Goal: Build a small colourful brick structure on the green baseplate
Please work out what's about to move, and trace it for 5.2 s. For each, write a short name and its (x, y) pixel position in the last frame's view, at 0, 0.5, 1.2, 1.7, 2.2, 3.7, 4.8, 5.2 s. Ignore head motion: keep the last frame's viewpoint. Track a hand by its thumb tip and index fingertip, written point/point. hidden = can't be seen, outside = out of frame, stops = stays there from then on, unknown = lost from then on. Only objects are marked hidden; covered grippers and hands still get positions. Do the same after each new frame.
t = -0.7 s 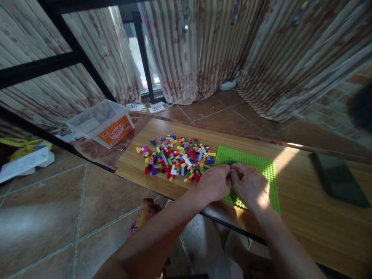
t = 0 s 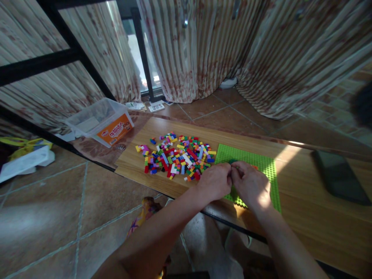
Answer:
right hand: (233, 168)/(230, 169) (233, 168)/(230, 168) (233, 168)/(230, 168) (233, 168)/(230, 168) (233, 168)/(230, 168) (233, 168)/(230, 168) (246, 165)/(242, 165) (260, 161)/(257, 160)

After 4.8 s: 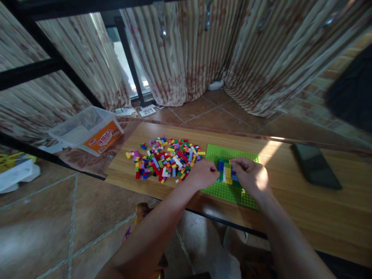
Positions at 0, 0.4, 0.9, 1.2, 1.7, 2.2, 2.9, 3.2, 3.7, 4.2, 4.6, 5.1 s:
green baseplate with brick structure: (231, 174) (231, 174) (231, 174) (231, 174) (247, 179) stops
left hand: (217, 173)/(217, 176) (216, 172)/(216, 176) (216, 172)/(215, 178) (224, 178)/(216, 177) (231, 184)/(226, 177) stops
right hand: (233, 163)/(230, 163) (245, 158)/(242, 158) (242, 159)/(237, 159) (237, 162)/(233, 161) (245, 160)/(242, 164) (239, 162)/(237, 165) (231, 164)/(236, 164) stops

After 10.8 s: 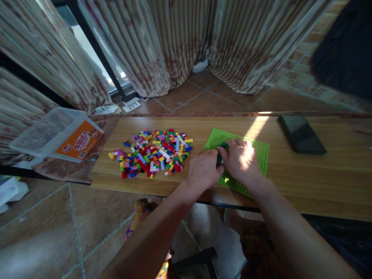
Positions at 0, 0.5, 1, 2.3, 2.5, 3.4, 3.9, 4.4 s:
green baseplate with brick structure: (235, 160) (235, 160) (235, 160) (235, 162) (234, 162) (224, 159) stops
left hand: (222, 165)/(217, 159) (222, 165)/(217, 159) (222, 165)/(217, 159) (216, 164)/(217, 160) (215, 164)/(217, 161) (179, 142)/(182, 142) (131, 158)/(133, 153) (137, 149)/(139, 150)
right hand: (221, 147)/(225, 148) (220, 148)/(225, 149) (220, 148)/(225, 149) (231, 153)/(225, 144) (230, 153)/(224, 144) (220, 151)/(210, 144) stops

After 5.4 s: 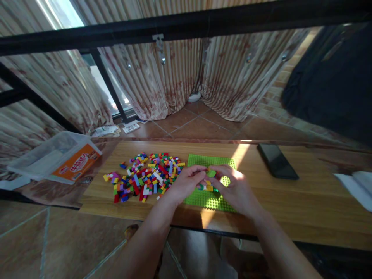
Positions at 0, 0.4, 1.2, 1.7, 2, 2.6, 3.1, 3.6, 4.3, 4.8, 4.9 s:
small lime green brick: (212, 174) (229, 171) (224, 173) (229, 168) (227, 172) hidden hidden hidden hidden hidden hidden
small yellow brick: hidden hidden hidden hidden hidden hidden hidden hidden hidden (153, 168) (167, 171)
left hand: (205, 173)/(208, 171) (201, 170)/(203, 168) (205, 174)/(206, 171) (204, 175)/(206, 172) (203, 174)/(205, 172) (202, 172)/(204, 169) (170, 157)/(173, 155) (133, 158)/(136, 157) (124, 191)/(117, 194) (162, 173)/(162, 165) (174, 175)/(175, 165)
right hand: (213, 176)/(210, 169) (229, 174)/(227, 168) (219, 174)/(220, 173) (222, 167)/(224, 167) (218, 168)/(220, 167) (216, 170)/(217, 170) (222, 170)/(221, 174) (221, 173)/(222, 174) (219, 171)/(219, 172) (211, 165)/(211, 166) (202, 166)/(200, 166)

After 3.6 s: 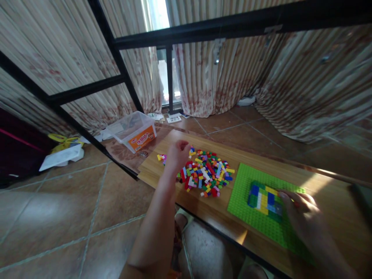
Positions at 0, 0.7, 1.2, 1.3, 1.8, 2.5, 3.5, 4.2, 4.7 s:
small yellow brick: hidden hidden (209, 163) (223, 170) (242, 180) hidden (249, 178) (255, 184) (265, 188)
small lilac brick: hidden hidden hidden hidden (239, 185) (296, 195) (273, 197) (274, 198) hidden
small red brick: hidden hidden hidden hidden (236, 191) (235, 186) (244, 191) (250, 197) (260, 201)
left hand: (189, 147)/(190, 146) (172, 172)/(167, 172) (221, 171)/(218, 163) (234, 177)/(232, 168) (248, 185)/(250, 180) (247, 179)/(244, 173) (256, 184)/(257, 180) (261, 190)/(262, 186) (271, 195)/(268, 186)
right hand: (283, 196)/(278, 197) (280, 193)/(276, 194) (276, 182)/(270, 183) (266, 180)/(259, 178) (243, 184)/(240, 185) (294, 194)/(290, 191) (274, 196)/(271, 193) (275, 195)/(277, 199) (273, 194)/(264, 190)

